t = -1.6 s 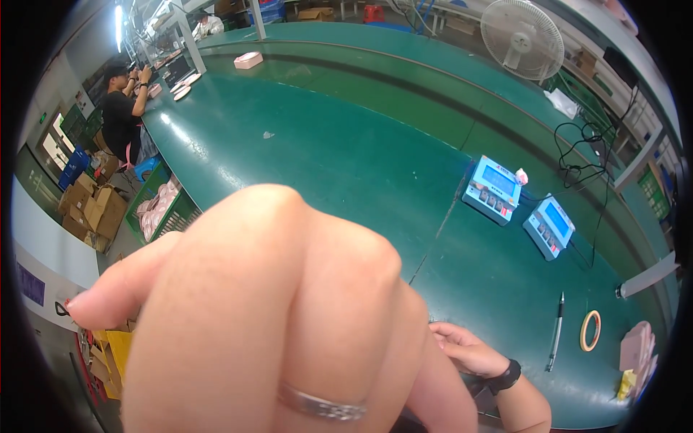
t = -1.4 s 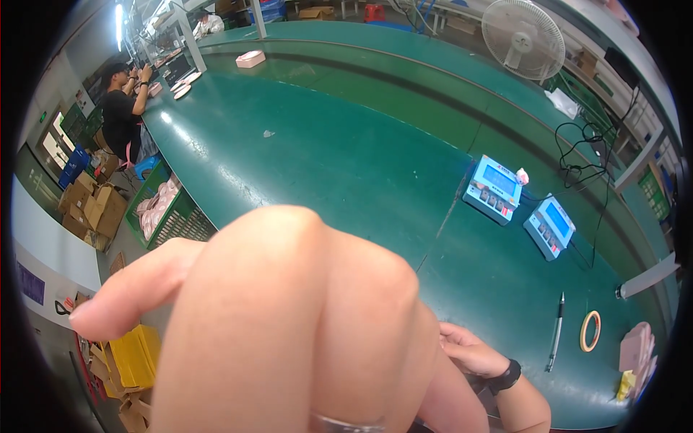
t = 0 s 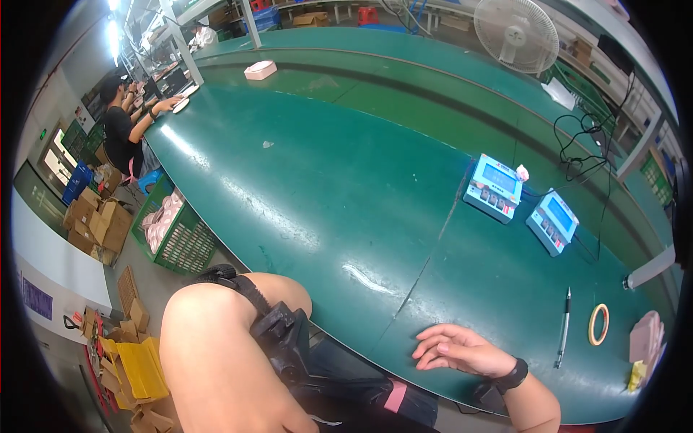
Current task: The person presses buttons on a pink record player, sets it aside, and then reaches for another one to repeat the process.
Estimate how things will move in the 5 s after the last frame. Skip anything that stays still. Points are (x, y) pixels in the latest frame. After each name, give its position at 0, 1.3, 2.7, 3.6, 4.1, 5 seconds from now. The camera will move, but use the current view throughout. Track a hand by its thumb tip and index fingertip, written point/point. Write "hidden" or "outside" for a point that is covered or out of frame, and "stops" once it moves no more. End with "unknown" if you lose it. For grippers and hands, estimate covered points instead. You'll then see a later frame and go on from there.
left hand: outside (377, 390)/(456, 333) (376, 387)/(457, 331) unknown

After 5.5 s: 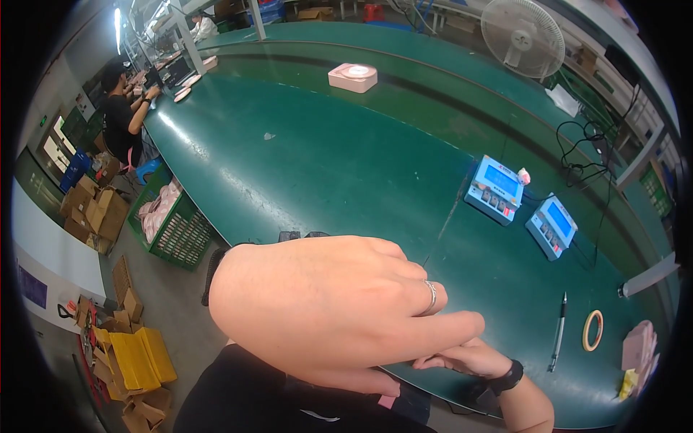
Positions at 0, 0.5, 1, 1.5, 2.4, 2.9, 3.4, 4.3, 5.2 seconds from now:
pink record player: (353, 77) (353, 77) (353, 77) (353, 77) (353, 77) (353, 77) (353, 77) (353, 77) (488, 133)

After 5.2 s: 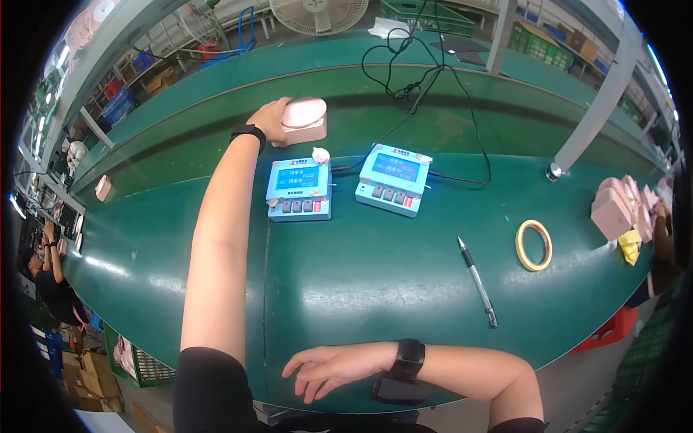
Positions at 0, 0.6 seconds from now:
pink record player: (301, 120) (205, 165)
left hand: (281, 143)/(289, 103) (196, 179)/(188, 141)

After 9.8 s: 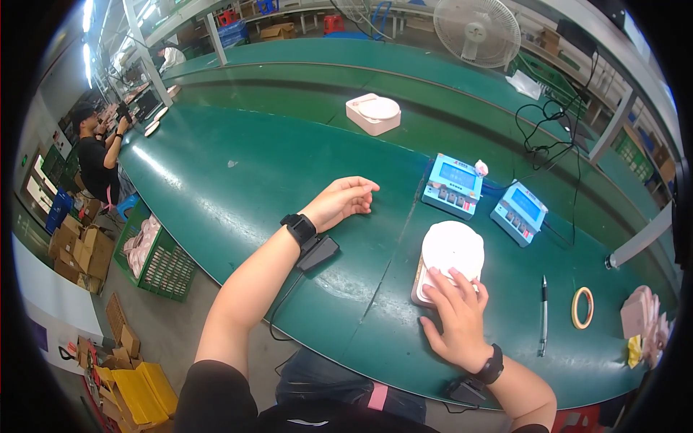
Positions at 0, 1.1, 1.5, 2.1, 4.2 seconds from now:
pink record player: (374, 114) (416, 117) (428, 119) (420, 197) hidden
left hand: (369, 187)/(377, 190) (414, 141)/(432, 132) (424, 136)/(438, 134) (412, 166)/(385, 131) unknown

